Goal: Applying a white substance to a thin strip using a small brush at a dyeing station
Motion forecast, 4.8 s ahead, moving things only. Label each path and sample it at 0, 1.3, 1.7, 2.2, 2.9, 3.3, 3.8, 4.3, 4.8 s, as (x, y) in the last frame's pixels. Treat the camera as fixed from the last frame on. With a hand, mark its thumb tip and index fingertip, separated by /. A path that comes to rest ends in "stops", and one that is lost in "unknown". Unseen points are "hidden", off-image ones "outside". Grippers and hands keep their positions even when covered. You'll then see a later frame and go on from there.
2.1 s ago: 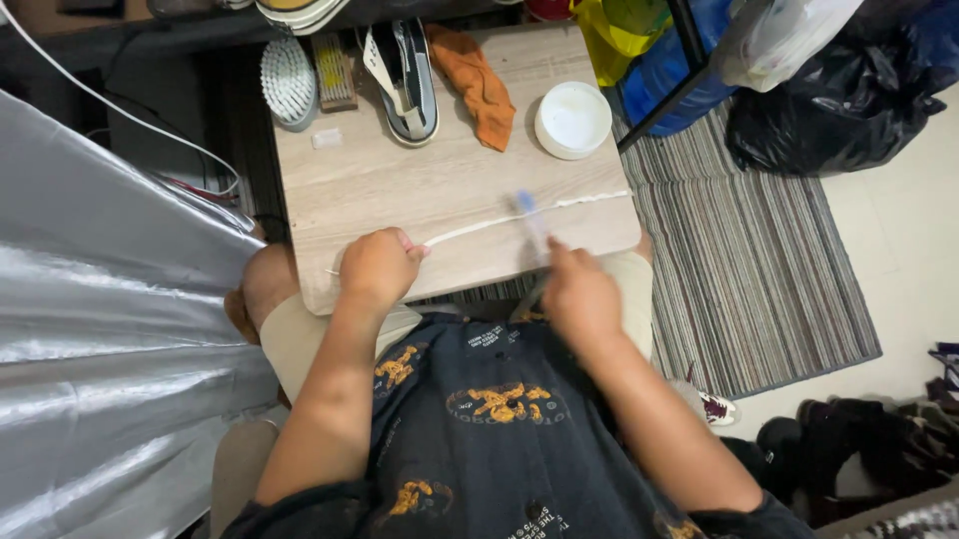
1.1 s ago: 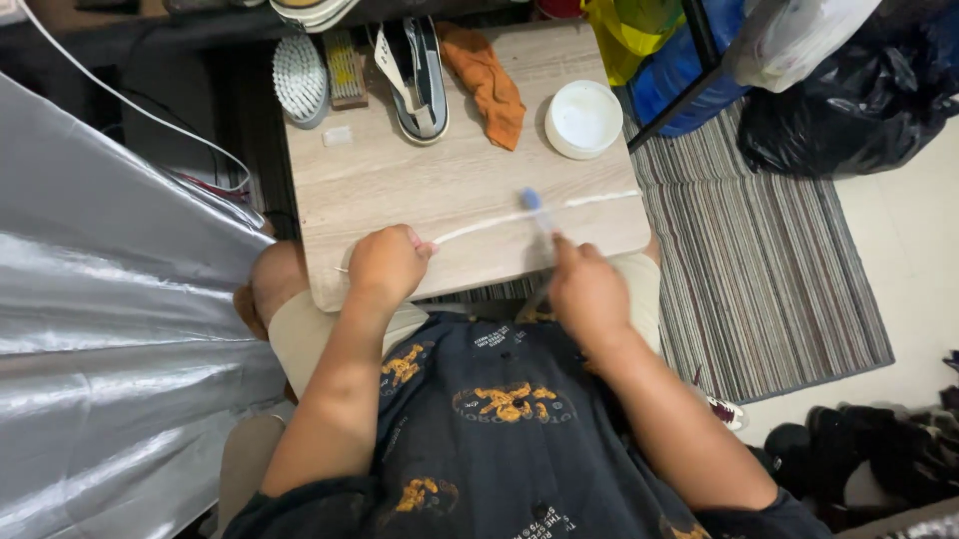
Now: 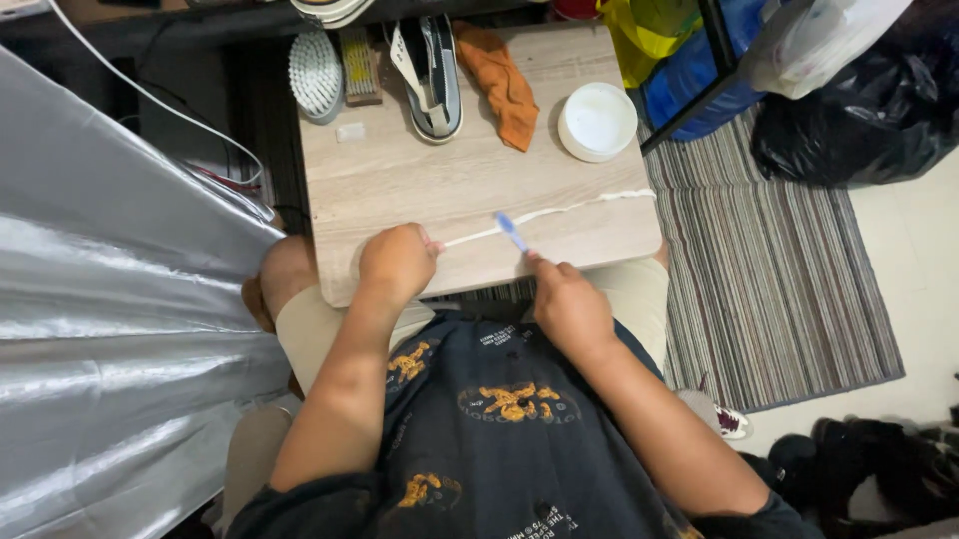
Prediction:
blue toothbrush: (518, 241) (565, 233) (565, 235) (570, 237) (564, 228) (595, 224) (592, 225) (599, 225) (590, 226)
white shoelace: (491, 232) (493, 215) (522, 229) (529, 228) (533, 222) stops
left hand: (436, 244)/(423, 254) (387, 211)/(388, 220) (489, 245)/(487, 225) (484, 239)/(474, 242) (482, 233)/(465, 232) stops
right hand: (544, 284)/(534, 261) (583, 283)/(577, 250) (583, 281)/(577, 252) (590, 290)/(581, 258) (581, 284)/(578, 244) (614, 271)/(607, 241) (607, 269)/(603, 243) (618, 271)/(613, 243) (613, 271)/(603, 245)

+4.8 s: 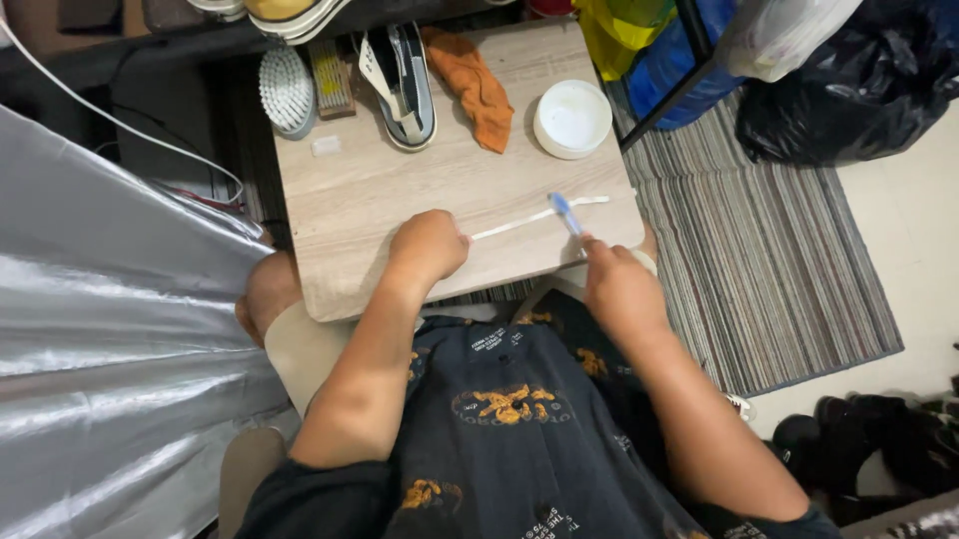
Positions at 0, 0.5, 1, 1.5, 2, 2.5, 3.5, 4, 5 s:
blue toothbrush: (572, 223) (625, 106) (605, 94) (613, 130) (629, 206) (494, 267) (534, 231) (542, 227) (511, 247)
white shoelace: (512, 226) (575, 173) (575, 173) (575, 173) (520, 208) (495, 233) (488, 233) (488, 233) (502, 229)
left hand: (464, 239)/(447, 236) (551, 173)/(514, 126) (585, 157)/(560, 70) (583, 154)/(550, 65) (471, 232)/(478, 216) (445, 253)/(438, 260) (445, 253)/(436, 260) (445, 252)/(434, 258) (449, 248)/(433, 250)
right hand: (598, 267)/(587, 241) (668, 117)/(652, 116) (639, 94)/(630, 100) (649, 128)/(639, 133) (645, 248)/(643, 211) (513, 303)/(501, 275) (561, 281)/(549, 246) (566, 274)/(555, 244) (540, 282)/(526, 263)

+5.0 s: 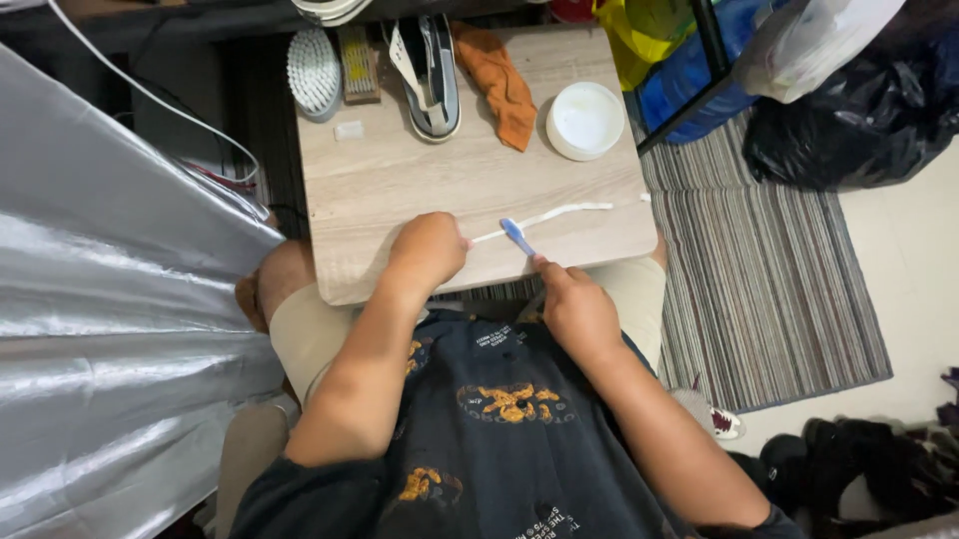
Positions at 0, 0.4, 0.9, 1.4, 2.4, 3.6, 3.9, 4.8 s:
blue toothbrush: (524, 246) (548, 231) (564, 224) (570, 222) (568, 224) (578, 226) (518, 246) (583, 223)
right hand: (551, 283)/(538, 263) (575, 273)/(563, 245) (590, 266)/(578, 241) (593, 266)/(583, 236) (591, 269)/(580, 243) (595, 254)/(606, 265) (543, 271)/(556, 282) (600, 248)/(612, 259)

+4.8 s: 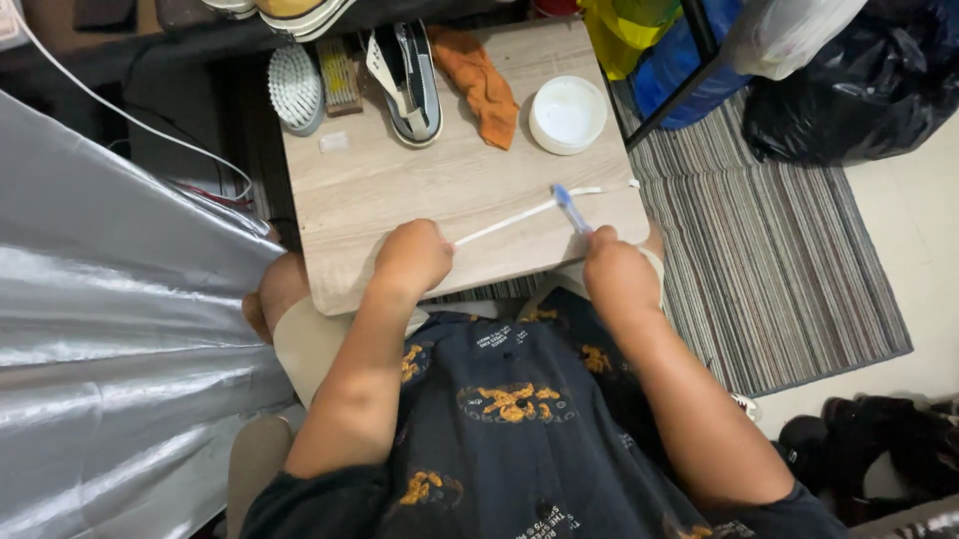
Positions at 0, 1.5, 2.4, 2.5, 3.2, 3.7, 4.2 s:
blue toothbrush: (575, 217) (598, 204) (597, 204) (594, 206) (602, 214) (585, 223) (655, 141)
white shoelace: (509, 220) (492, 228) (472, 226) (472, 226) (480, 224) (479, 224) (510, 188)
left hand: (449, 247)/(434, 247) (407, 253)/(408, 254) (380, 245)/(367, 228) (432, 248)/(436, 221) (482, 264)/(471, 225) (480, 263)/(471, 225) (553, 213)/(525, 128)
right hand: (594, 240)/(607, 251) (604, 224)/(617, 238) (612, 225)/(626, 242) (608, 229)/(622, 247) (617, 236)/(631, 247) (600, 248)/(616, 259) (679, 163)/(683, 144)

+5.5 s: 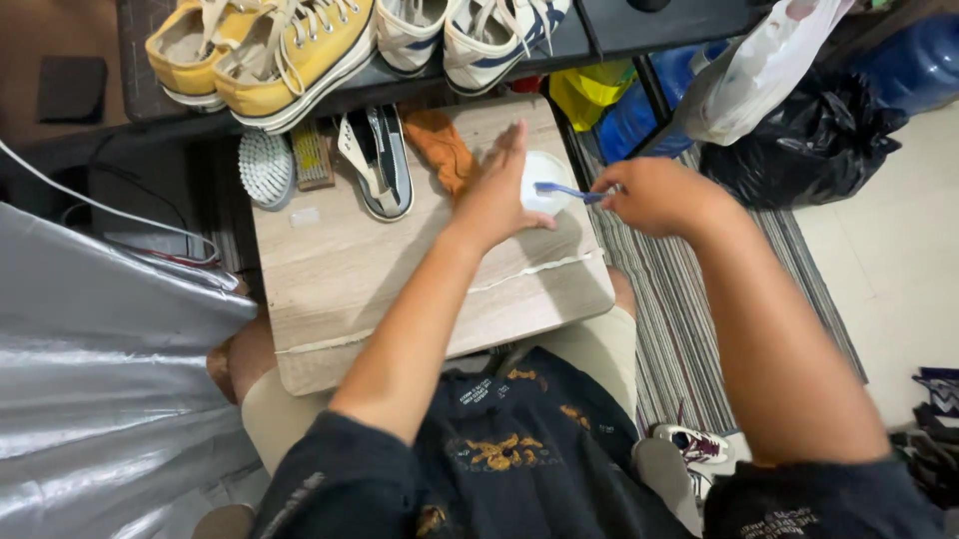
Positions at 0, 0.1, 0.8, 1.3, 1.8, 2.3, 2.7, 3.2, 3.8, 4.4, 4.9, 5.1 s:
blue toothbrush: (578, 195) (573, 208) (466, 321) (513, 300) (539, 288) (511, 289) (538, 304) (480, 322) (471, 322) (553, 278) (558, 271) (541, 281)
white shoelace: (487, 281) (487, 281) (429, 318) (442, 316) (449, 318) (452, 311) (458, 312) (465, 313) (468, 312) (476, 317) (480, 306) (479, 308)
left hand: (552, 231)/(522, 123) (524, 225)/(499, 147) (417, 321)/(413, 323) (417, 322)/(404, 322) (404, 333)/(394, 340) (400, 325)/(396, 335) (396, 324)/(391, 334) (397, 325)/(389, 336) (397, 326)/(389, 335) (410, 348)/(398, 346) (399, 335)/(406, 347) (402, 339)/(402, 356)
right hand: (607, 198)/(601, 194) (611, 224)/(601, 210) (486, 343)/(498, 349) (534, 330)/(548, 335) (551, 305)/(568, 318) (533, 326)/(542, 330) (552, 332)/(565, 338) (500, 351)/(517, 354) (496, 359)/(508, 363) (568, 306)/(577, 309) (570, 298)/(581, 307) (561, 315)/(568, 320)

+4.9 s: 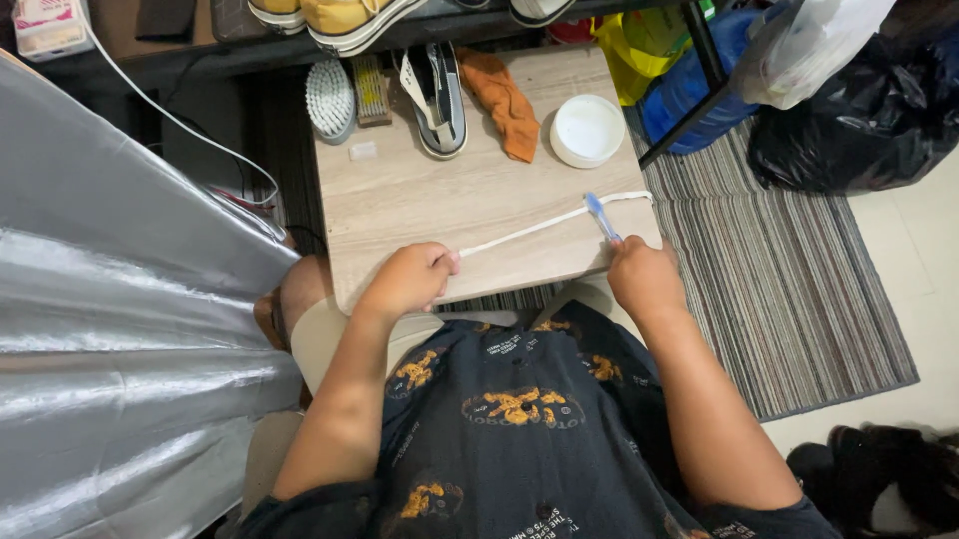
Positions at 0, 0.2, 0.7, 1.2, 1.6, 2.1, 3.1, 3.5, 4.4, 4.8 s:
blue toothbrush: (604, 222) (588, 225) (615, 233) (563, 257) (499, 273) (549, 251) (563, 243) (520, 262) (637, 232) (568, 228)
white shoelace: (533, 229) (532, 235) (538, 242) (533, 243) (537, 239) (535, 239) (532, 235) (533, 233) (539, 239) (507, 236)
left hand: (449, 264)/(454, 278) (451, 270)/(449, 288) (456, 267)/(446, 276) (453, 266)/(444, 281) (454, 266)/(445, 278) (454, 265)/(445, 277) (453, 262)/(445, 275) (450, 263)/(443, 278) (444, 262)/(437, 277) (379, 262)/(375, 273)
right hand: (615, 249)/(624, 259) (606, 260)/(613, 266) (622, 255)/(638, 266) (573, 283)/(588, 295) (518, 300)/(535, 307) (568, 283)/(580, 289) (578, 270)/(592, 282) (542, 289)/(560, 295) (644, 254)/(660, 274) (582, 254)/(596, 268)

